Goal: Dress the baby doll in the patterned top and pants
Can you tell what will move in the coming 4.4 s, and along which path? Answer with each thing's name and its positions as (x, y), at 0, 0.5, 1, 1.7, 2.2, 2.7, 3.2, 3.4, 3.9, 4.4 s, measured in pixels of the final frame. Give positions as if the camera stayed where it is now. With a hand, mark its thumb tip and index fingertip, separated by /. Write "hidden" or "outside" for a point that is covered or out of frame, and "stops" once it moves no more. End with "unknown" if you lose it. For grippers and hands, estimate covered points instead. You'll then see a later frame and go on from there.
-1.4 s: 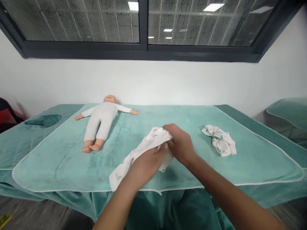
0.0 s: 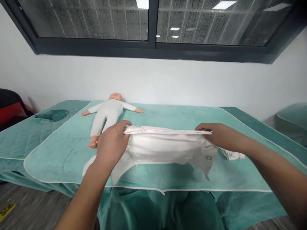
white patterned baby top: (163, 147) (163, 148) (167, 152) stops
left hand: (126, 133)/(131, 126) (156, 132)/(160, 128) (172, 131)/(175, 126) (173, 130)/(174, 124) (173, 130)/(175, 122) (173, 130)/(173, 123) (173, 130)/(174, 124) (174, 130)/(175, 124) (172, 132)/(175, 129) (170, 129)/(170, 124)
right hand: (205, 135)/(197, 135) (180, 129)/(175, 126) (189, 136)/(187, 136) (198, 126)/(196, 128) (201, 136)/(204, 137) (203, 136)/(201, 133) (206, 127)/(206, 126) (203, 126)/(204, 125) (205, 129)/(204, 125) (183, 128)/(180, 124)

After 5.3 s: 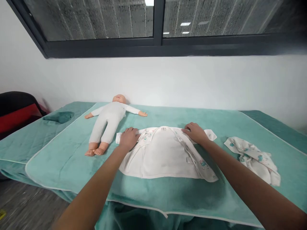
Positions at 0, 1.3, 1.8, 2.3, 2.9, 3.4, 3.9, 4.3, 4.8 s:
white patterned baby top: (164, 153) (163, 149) (183, 151) (183, 151) (183, 151) (183, 151) (150, 154) (150, 150) (147, 150)
baby doll: (112, 115) (112, 115) (112, 115) (112, 117) (149, 118) (169, 131) (170, 135) stops
left hand: (138, 134)/(138, 132) (147, 129)/(148, 125) (105, 122)/(102, 117) (102, 114)/(106, 113) (138, 116)/(136, 111) (162, 134)/(156, 128) (155, 134)/(158, 131) (144, 127)/(145, 128) (145, 117)/(144, 119)
right hand: (183, 130)/(185, 131) (165, 128)/(164, 123) (127, 110)/(130, 108) (114, 102)/(122, 106) (148, 95)/(153, 104) (171, 112)/(171, 113) (146, 128)/(146, 124) (151, 119)/(149, 118) (153, 122)/(155, 122)

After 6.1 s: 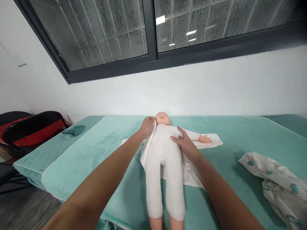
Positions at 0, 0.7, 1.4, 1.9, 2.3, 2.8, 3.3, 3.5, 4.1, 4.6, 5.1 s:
white patterned baby top: (148, 150) (155, 141) (184, 165) (181, 167) (182, 163) (184, 157) (165, 152) (164, 153) (168, 150) (167, 148) (176, 149)
baby doll: (164, 146) (165, 147) (166, 151) (163, 148) (157, 148) (160, 150) (160, 156) stops
left hand: (157, 121)/(159, 124) (159, 156)/(158, 156) (190, 137)/(191, 133) (183, 131)/(184, 126) (176, 134)/(178, 133) (185, 139)/(183, 129) (162, 128)/(166, 127) (158, 130)/(160, 129) (157, 158)/(159, 148) (140, 159)/(142, 155) (126, 145)/(128, 138)
right hand: (172, 137)/(179, 128) (171, 138)/(177, 130) (209, 133)/(207, 134) (178, 145)/(180, 143) unknown

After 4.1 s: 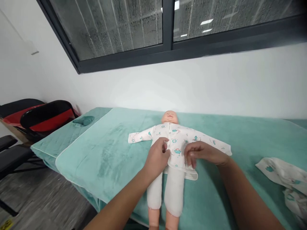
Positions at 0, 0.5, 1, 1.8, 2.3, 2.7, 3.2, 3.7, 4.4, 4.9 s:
white patterned baby top: (173, 146) (169, 146) (174, 147) (169, 146) (169, 145) (169, 146) (168, 146) (170, 145) (173, 128) (174, 122)
baby doll: (169, 151) (169, 151) (169, 151) (169, 151) (169, 151) (169, 151) (169, 151) (169, 151) (172, 134) (174, 127)
left hand: (167, 153)/(170, 143) (148, 152)/(150, 148) (134, 137)/(135, 130) (133, 139)/(138, 136) (132, 138)/(137, 137) (132, 137)/(136, 137) (132, 137)/(136, 137) (135, 140)/(140, 139) (163, 130)/(162, 125) (164, 124)/(162, 121)
right hand: (188, 153)/(186, 157) (189, 141)/(189, 148) (204, 144)/(206, 142) (191, 160)/(192, 155) (184, 162)/(186, 166) (169, 125)/(174, 129) (171, 138)/(173, 130) (192, 156)/(192, 151) (188, 131)/(185, 127) (189, 126)/(187, 124)

